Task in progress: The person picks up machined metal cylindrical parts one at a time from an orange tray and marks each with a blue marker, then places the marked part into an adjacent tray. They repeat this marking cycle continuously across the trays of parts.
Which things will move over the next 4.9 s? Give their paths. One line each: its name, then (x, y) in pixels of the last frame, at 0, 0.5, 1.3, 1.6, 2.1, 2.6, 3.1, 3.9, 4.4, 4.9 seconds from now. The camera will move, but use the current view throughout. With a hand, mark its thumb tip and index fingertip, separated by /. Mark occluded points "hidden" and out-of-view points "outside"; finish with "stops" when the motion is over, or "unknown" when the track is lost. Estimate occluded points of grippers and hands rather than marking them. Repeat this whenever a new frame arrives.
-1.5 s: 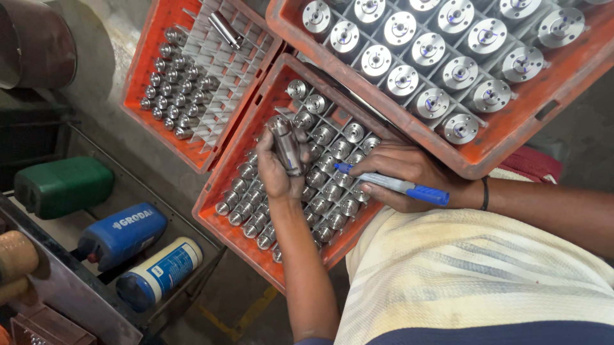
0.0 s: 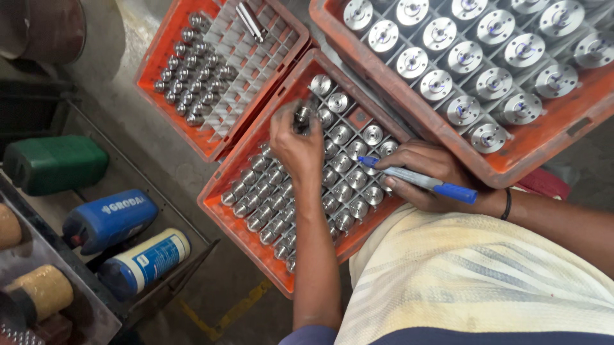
blue marker: (418, 179) (417, 181) (401, 200) (406, 194) (407, 189) (396, 189) (415, 183) (418, 186) (416, 181) (429, 181)
machined metal cylinder: (302, 119) (304, 113) (307, 103) stops
machined metal cylinder: (320, 84) (320, 86) (335, 157) (329, 143) (319, 85) (319, 85) (319, 85) (319, 85) (328, 102) (336, 96)
machined metal cylinder: (338, 102) (338, 102) (338, 102) (338, 102) (336, 101) (329, 150) (343, 152) (354, 116) stops
left hand: (312, 108)/(295, 94) (339, 85)/(307, 80) (325, 135)/(329, 125) (327, 120)/(325, 114) (349, 109)/(321, 98) (302, 125)/(330, 119) (335, 134)/(339, 122) (337, 99)/(314, 87) (328, 93)/(313, 92) (348, 105)/(333, 99)
right hand: (386, 182)/(380, 168) (386, 185)/(379, 171) (370, 204)/(364, 192) (379, 195)/(371, 182) (380, 193)/(372, 180) (369, 187)/(362, 176) (384, 183)/(377, 170) (389, 187)/(382, 175) (389, 185)/(380, 172) (399, 181)/(393, 170)

